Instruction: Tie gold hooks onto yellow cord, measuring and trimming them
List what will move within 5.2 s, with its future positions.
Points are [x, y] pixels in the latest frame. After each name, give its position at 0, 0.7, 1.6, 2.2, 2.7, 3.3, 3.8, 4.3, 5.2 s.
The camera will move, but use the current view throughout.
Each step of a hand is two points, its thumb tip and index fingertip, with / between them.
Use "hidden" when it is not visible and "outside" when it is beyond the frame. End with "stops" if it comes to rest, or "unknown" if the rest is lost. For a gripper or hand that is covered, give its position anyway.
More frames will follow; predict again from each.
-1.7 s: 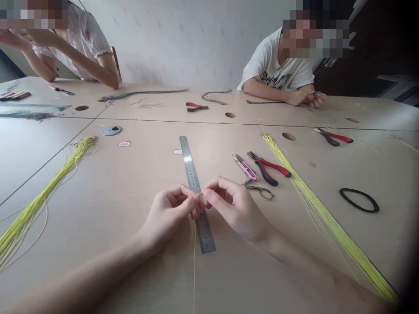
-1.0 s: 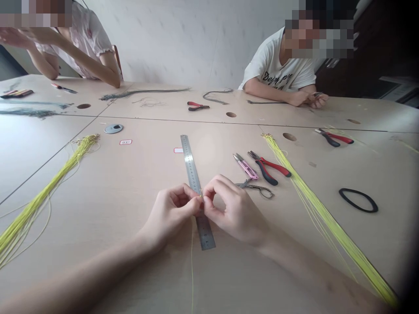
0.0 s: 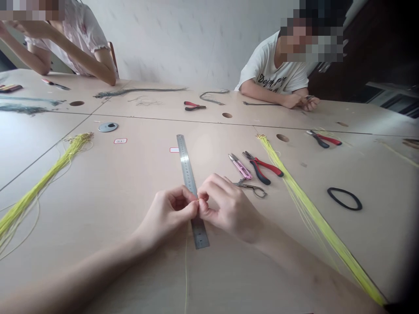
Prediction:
yellow cord with gold hook: [198, 201] [195, 199] [187, 187] [190, 190] [189, 190] [183, 183] [167, 171] [179, 170] [185, 181]
red and black needle-nose pliers: [259, 165] [257, 164] [221, 181] [216, 188] [216, 187] [209, 183] [204, 186] [207, 183] [255, 153]
left hand: [200, 203]/[196, 211] [197, 202]/[195, 210] [191, 188]/[188, 200] [190, 191]/[187, 202] [189, 191]/[186, 202] [180, 186]/[181, 204] [160, 169]/[162, 193] [178, 168]/[176, 174] [185, 179]/[183, 192]
right hand: [201, 198]/[201, 207] [255, 165]/[263, 168] [228, 185]/[218, 176] [225, 188]/[213, 183] [219, 188]/[213, 182] [212, 189]/[205, 182] [202, 193]/[198, 189] [202, 189]/[200, 186] [253, 157]/[258, 154]

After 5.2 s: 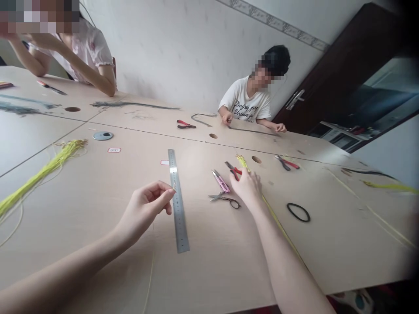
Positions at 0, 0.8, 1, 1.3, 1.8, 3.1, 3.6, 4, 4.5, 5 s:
yellow cord with gold hook: [174, 190] [183, 202] [184, 203] [185, 205] [187, 209] stops
red and black needle-nose pliers: [234, 171] [225, 179] stops
left hand: [175, 188]/[172, 200] [181, 205]/[178, 216] [181, 206]/[179, 217] [182, 208]/[180, 219] [185, 211]/[180, 222] [189, 212]/[184, 223] [187, 212]/[183, 222] [185, 209]/[181, 220] [182, 211]/[181, 222] [181, 213]/[181, 223]
right hand: [232, 174]/[237, 172] [186, 203]/[183, 204] [187, 203]/[185, 209] [189, 203]/[188, 210] [192, 206]/[188, 214] [191, 207]/[190, 212] [190, 206]/[189, 213] [197, 202]/[194, 210] [191, 207]/[189, 214] [194, 206]/[193, 215]

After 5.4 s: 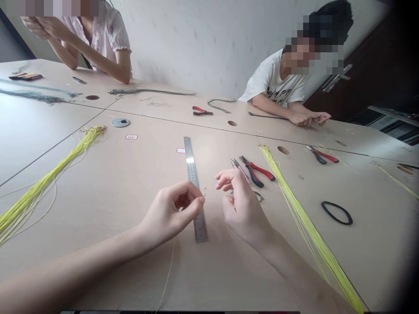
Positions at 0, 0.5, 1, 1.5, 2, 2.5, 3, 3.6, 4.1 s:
right hand: [225, 191]/[217, 191] [226, 194]/[217, 195] [210, 195]/[210, 195] [209, 196]/[209, 200] [214, 196]/[213, 202] [209, 195]/[209, 205] [210, 198]/[211, 207] [214, 195]/[214, 205] [210, 198]/[206, 199]

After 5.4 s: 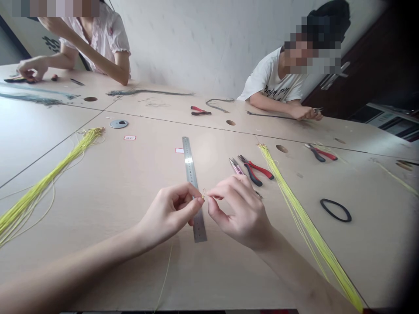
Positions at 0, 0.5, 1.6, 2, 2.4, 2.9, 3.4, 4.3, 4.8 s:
yellow cord with gold hook: [204, 198] [202, 201] [203, 198] [204, 198] [204, 200] [203, 201] [199, 191] [203, 200] [204, 200]
right hand: [211, 195]/[210, 201] [208, 197]/[207, 201] [211, 199]/[207, 200] [210, 199]/[208, 207] [210, 199]/[211, 208] [214, 196]/[215, 204] [233, 171]/[230, 174] [210, 197]/[208, 203] [212, 196]/[214, 203]

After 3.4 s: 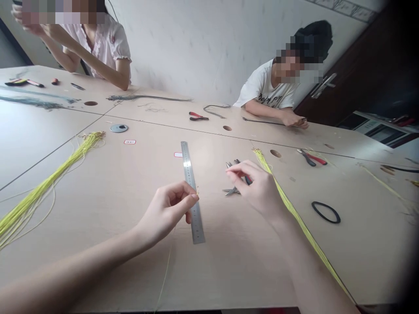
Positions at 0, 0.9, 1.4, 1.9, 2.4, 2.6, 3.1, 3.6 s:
yellow cord with gold hook: [198, 194] [202, 202] [203, 202] [201, 199] [200, 201] [201, 202] [201, 199] [203, 203]
left hand: [197, 196]/[195, 207] [204, 201]/[200, 214] [204, 202]/[201, 214] [201, 200]/[199, 212] [200, 201]/[197, 212] [201, 203]/[198, 215] [202, 199]/[200, 211] [205, 202]/[201, 216]
right hand: [230, 175]/[227, 178] [208, 200]/[207, 205] [210, 199]/[212, 206] [206, 197]/[202, 203] [204, 198]/[204, 206] [206, 200]/[207, 208] [207, 201]/[207, 204] [208, 201]/[209, 208]

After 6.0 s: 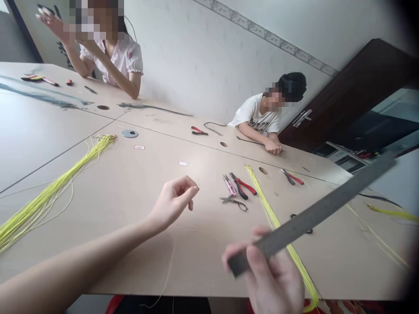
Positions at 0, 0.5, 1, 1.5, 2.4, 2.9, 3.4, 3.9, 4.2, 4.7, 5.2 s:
yellow cord with gold hook: [198, 186] [203, 195] [204, 199] stops
steel ruler: [318, 214] [259, 179] [243, 188] [238, 190] stops
left hand: [197, 187]/[194, 195] [202, 195]/[198, 206] [203, 198]/[198, 211] [203, 199]/[199, 210] stops
right hand: [253, 228]/[256, 221] [225, 189]/[227, 187] [223, 193]/[224, 192] [223, 197]/[227, 193] stops

